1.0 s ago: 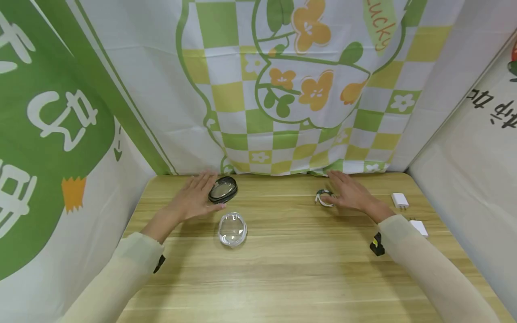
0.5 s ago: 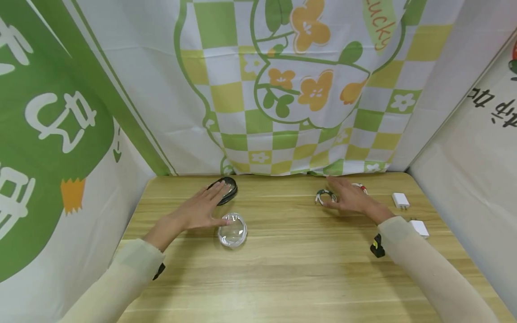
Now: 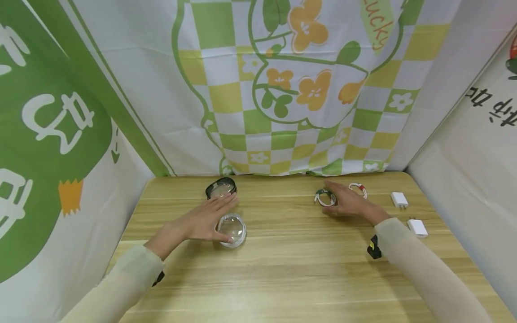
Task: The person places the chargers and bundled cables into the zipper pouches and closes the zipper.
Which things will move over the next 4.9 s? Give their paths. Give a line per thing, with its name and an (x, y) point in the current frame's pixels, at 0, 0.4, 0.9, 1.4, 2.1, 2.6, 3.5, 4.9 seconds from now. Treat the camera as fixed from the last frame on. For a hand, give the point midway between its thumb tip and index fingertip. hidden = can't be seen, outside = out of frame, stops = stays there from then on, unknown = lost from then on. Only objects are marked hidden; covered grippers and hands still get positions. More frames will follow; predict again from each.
clear white-rimmed zipper pouch: (232, 231) (232, 231) (232, 233) (235, 229) (243, 218) (250, 210) (257, 205) (260, 203)
left hand: (230, 218) (229, 225) (228, 230) (230, 227) (239, 215) (246, 208) (254, 197) (255, 197)

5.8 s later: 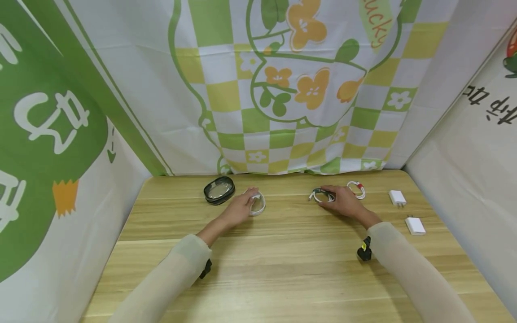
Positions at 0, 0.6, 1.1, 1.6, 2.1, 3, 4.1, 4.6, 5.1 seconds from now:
coiled white cable with green ties: (322, 196) (316, 194) (308, 193) (297, 191) (290, 192) (280, 195) (268, 199) (266, 199) (262, 200)
right hand: (311, 195) (305, 193) (298, 192) (287, 191) (280, 191) (270, 194) (259, 198) (257, 199) (254, 199)

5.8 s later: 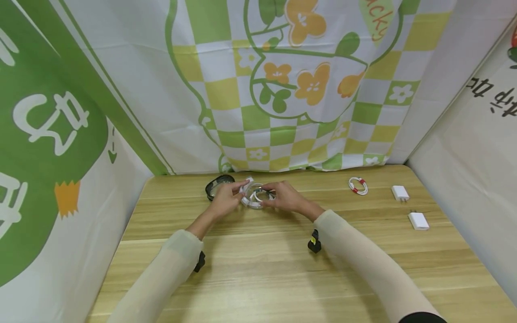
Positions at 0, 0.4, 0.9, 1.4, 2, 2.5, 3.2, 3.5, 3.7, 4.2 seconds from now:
right hand: (254, 195) (253, 193) (253, 195) (253, 195) (257, 192) (255, 194) (261, 190) (266, 188) (269, 188) (276, 188)

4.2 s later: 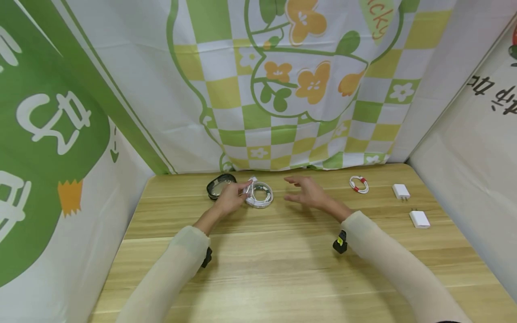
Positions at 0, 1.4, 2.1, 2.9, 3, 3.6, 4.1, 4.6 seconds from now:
right hand: (277, 187) (303, 189) (319, 191) (339, 193) (341, 194) (356, 196) (367, 197) (380, 201)

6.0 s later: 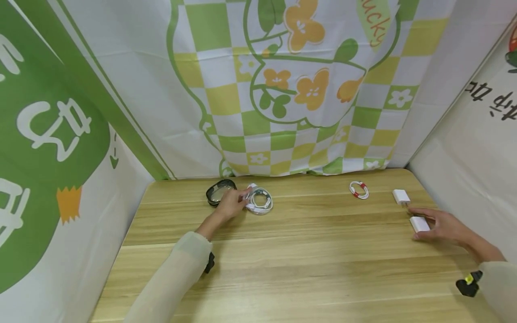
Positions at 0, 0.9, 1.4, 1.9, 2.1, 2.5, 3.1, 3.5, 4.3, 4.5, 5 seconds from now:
white wall charger: (420, 225) (421, 226) (419, 224) (417, 222) (414, 221) (407, 219) (396, 217) (389, 215) (378, 211) (372, 211) (358, 207)
right hand: (401, 221) (399, 222) (398, 222) (397, 221) (395, 221) (388, 220) (378, 216) (373, 216) (362, 211) (356, 210) (343, 207)

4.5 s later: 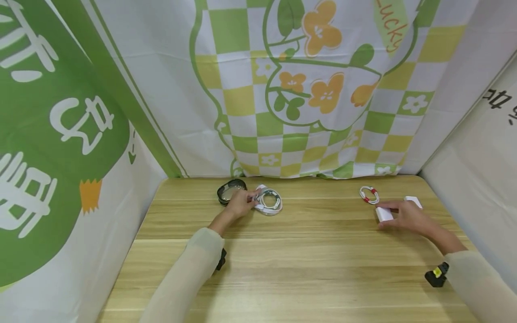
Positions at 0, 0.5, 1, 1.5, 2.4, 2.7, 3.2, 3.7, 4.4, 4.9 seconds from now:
white wall charger: (385, 214) (370, 211) (359, 210) (350, 208) (336, 207) (333, 206) (328, 204) (325, 201) (319, 199) (313, 198)
right hand: (367, 214) (354, 210) (342, 211) (334, 207) (321, 207) (317, 207) (313, 204) (310, 200) (304, 200) (299, 198)

